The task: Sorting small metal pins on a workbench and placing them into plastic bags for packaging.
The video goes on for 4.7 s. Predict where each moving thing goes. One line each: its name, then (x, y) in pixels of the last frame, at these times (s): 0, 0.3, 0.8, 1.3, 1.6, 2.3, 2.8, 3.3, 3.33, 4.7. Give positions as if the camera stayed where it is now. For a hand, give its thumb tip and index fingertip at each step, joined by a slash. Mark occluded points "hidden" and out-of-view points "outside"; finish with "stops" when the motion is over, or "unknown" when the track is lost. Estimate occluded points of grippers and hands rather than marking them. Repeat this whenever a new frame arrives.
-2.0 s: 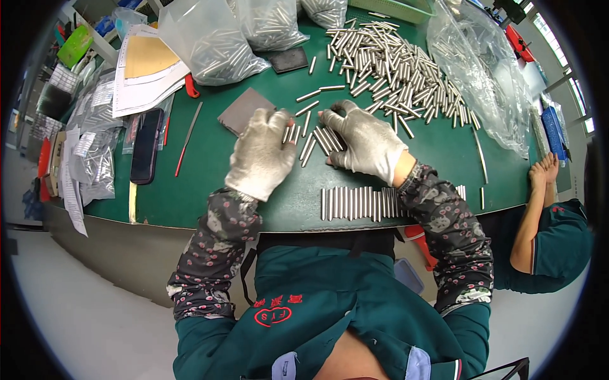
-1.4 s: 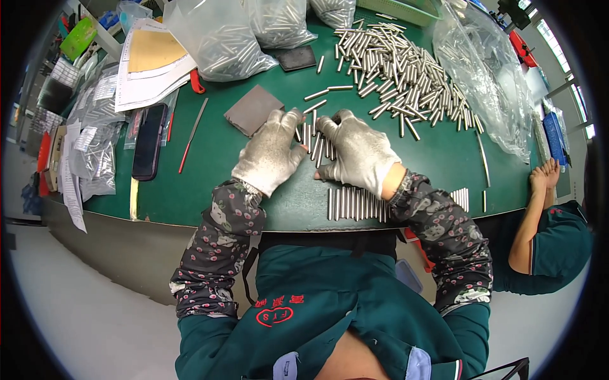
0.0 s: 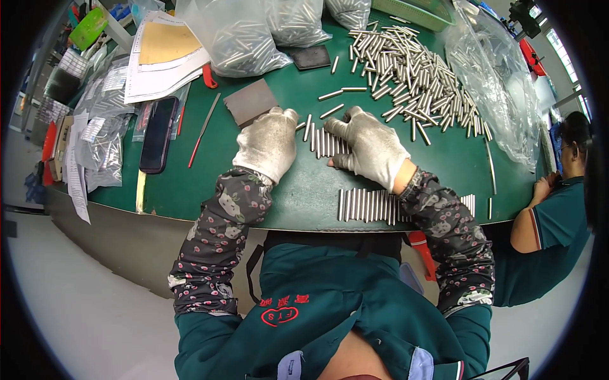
bunch of metal pins: (325, 142) (324, 142) (293, 176) (310, 203) (323, 206) (339, 210) (362, 211) (365, 211) (365, 211) (308, 209)
left hand: (289, 134)/(287, 120) (312, 155)/(310, 115) (277, 197)/(280, 157) (303, 227)/(292, 181) (323, 232)/(323, 186) (334, 233)/(335, 189) (355, 238)/(362, 185) (357, 234)/(364, 190) (354, 234)/(363, 188) (254, 213)/(249, 186)
right hand: (334, 165)/(329, 125) (341, 167)/(332, 126) (320, 182)/(305, 156) (349, 176)/(323, 172) (352, 193)/(336, 181) (371, 206)/(354, 182) (381, 235)/(383, 187) (381, 241)/(389, 189) (383, 241)/(391, 187) (347, 259)/(342, 209)

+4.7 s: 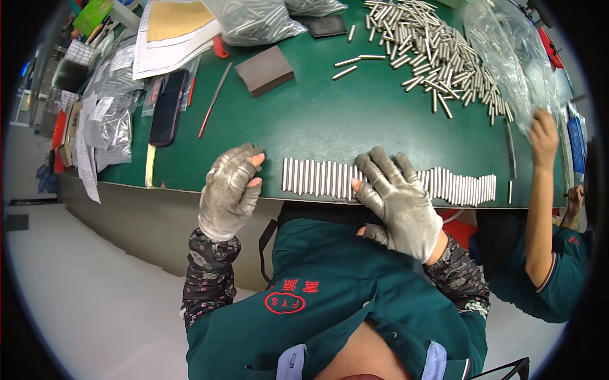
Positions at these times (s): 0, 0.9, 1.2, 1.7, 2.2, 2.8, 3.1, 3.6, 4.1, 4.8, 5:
bunch of metal pins: (324, 179) (306, 177) (309, 178) (306, 176) (323, 183) (319, 215) (326, 216) (321, 148) stops
left hand: (266, 182)/(261, 154) (272, 177)/(265, 165) (273, 179)/(264, 163) (302, 178)/(289, 164) (272, 199)/(265, 189) (310, 196)/(346, 194) (346, 243)/(348, 220) (338, 164)/(334, 127) (337, 160)/(328, 121) (339, 160)/(332, 122) (342, 160)/(334, 119)
right hand: (362, 234)/(359, 180) (317, 230)/(319, 161) (344, 203)/(352, 145) (313, 178)/(320, 147) (313, 189)/(314, 170) (312, 236)/(312, 214) (353, 195)/(307, 188) (336, 163)/(333, 134) (341, 159)/(336, 143) (341, 155)/(328, 137) (337, 152)/(329, 134)

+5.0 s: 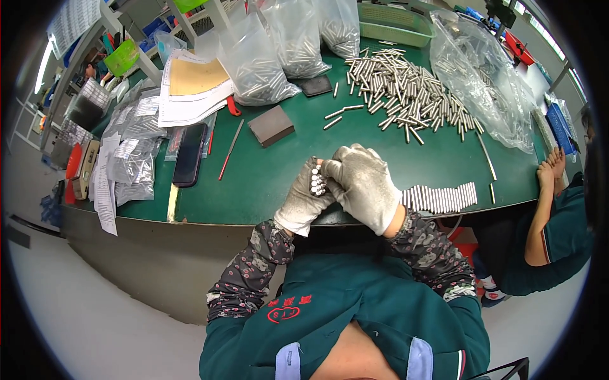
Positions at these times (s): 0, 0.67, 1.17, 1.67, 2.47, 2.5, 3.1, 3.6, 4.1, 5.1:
bunch of metal pins: (318, 180) (316, 180) (315, 179) (312, 173) (323, 181) (323, 182) (316, 185) (314, 185) (346, 175) hidden
left hand: (338, 194)/(327, 160) (339, 194)/(325, 161) (340, 195)/(327, 157) (321, 179)/(322, 167) (333, 193)/(324, 166) (332, 194)/(324, 166) (330, 199)/(317, 149) (328, 193)/(333, 171) (358, 184)/(354, 170) (281, 148)/(255, 113)
right hand: (332, 184)/(324, 170) (333, 179)/(325, 169) (330, 183)/(324, 175) (336, 190)/(332, 181) (336, 188)/(332, 169) (335, 188)/(331, 169) (333, 188)/(328, 170) (350, 170)/(351, 160) (345, 145)/(319, 151) (321, 161)/(324, 154)

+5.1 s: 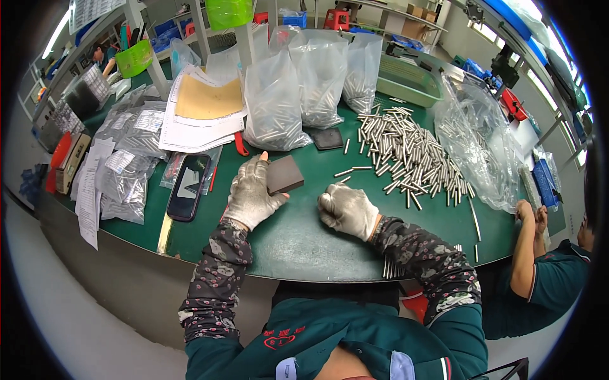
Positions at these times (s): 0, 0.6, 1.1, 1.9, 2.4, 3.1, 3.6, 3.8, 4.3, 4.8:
gray-brown abrasive block: (284, 175) (297, 210) (310, 213) (299, 227) (301, 213) (300, 215) (303, 209) (301, 216) (299, 211) (315, 203)
left hand: (285, 195)/(265, 155) (308, 225)/(292, 184) (310, 230)/(295, 188) (312, 236)/(298, 192) (314, 231)/(297, 187) (313, 233)/(299, 190) (314, 232)/(299, 190) (317, 231)/(299, 188) (315, 232)/(298, 190) (307, 229)/(298, 189)
right hand: (325, 215)/(328, 209) (296, 205)/(300, 195) (297, 197)/(301, 186) (299, 226)/(303, 217) (299, 209)/(304, 199) (296, 212)/(304, 202) (301, 204)/(308, 194) (300, 217)/(305, 208) (300, 208)/(306, 199) (346, 157)/(343, 162)

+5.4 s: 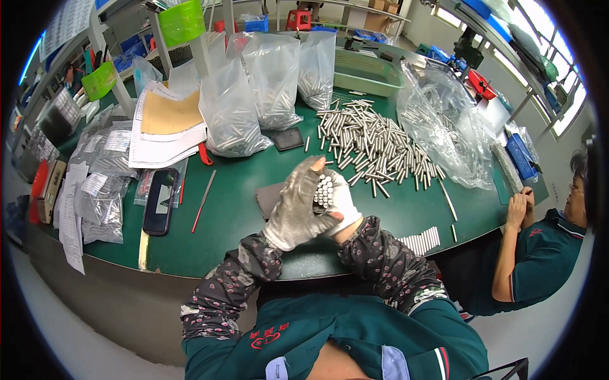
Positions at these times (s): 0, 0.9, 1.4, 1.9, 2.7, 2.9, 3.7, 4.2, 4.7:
bunch of metal pins: (324, 192) (314, 200) (313, 202) (228, 72) hidden hidden hidden hidden hidden
plastic bag of metal pins: (231, 114) (231, 114) (231, 114) (229, 120) (228, 117) (233, 118) (221, 106) stops
left hand: (347, 219)/(321, 159) (297, 163)/(320, 178) (288, 172)/(284, 165) (198, 112)/(217, 102) (194, 105)/(207, 91) (199, 119)/(210, 104) (181, 103)/(179, 84) (221, 185)/(220, 170) (202, 28)/(205, 9)
right hand: (321, 167)/(310, 169) (310, 176)/(309, 183) (310, 171)/(304, 183) (222, 63)/(221, 61) (273, 87)/(251, 77) (258, 96)/(249, 90) (258, 69)/(252, 65) outside outside

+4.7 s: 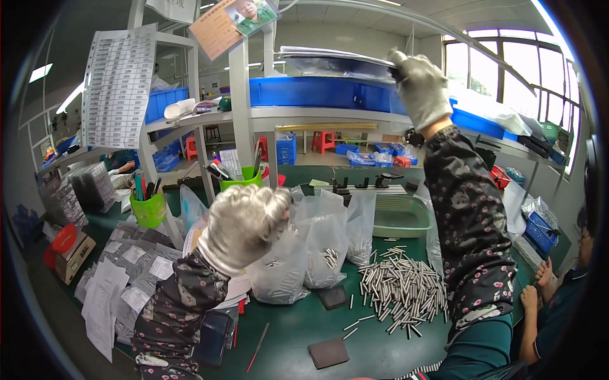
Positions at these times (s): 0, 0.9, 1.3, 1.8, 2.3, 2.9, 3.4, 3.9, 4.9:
blue folder with stack of papers: (338, 57) (398, 75) (403, 51) (405, 65) (460, 28) (400, 82) (395, 87) (399, 77) (399, 77)
empty translucent plastic bag: hidden (324, 83) (314, 59) (330, 65) (303, 85) (317, 86) (309, 79) (326, 82) (321, 243)
empty translucent plastic bag: (338, 68) (393, 87) (400, 63) (400, 73) (420, 79) (422, 121) (418, 126) (420, 118) (420, 118)
left hand: (278, 214)/(282, 199) (326, 72)/(317, 79) (286, 45)/(291, 52) (302, 40)/(303, 33) (357, 77)/(368, 65) (289, 85)/(295, 80) (338, 88)/(321, 88) (319, 91)/(316, 87) (297, 174)/(306, 179)
right hand: (398, 65)/(391, 57) (453, 91)/(443, 76) (447, 72)/(445, 63) (449, 82)/(447, 72) (498, 65)/(502, 59) (452, 91)/(443, 77) (447, 107)/(431, 83) (420, 101)/(408, 81) (341, 199)/(350, 121)

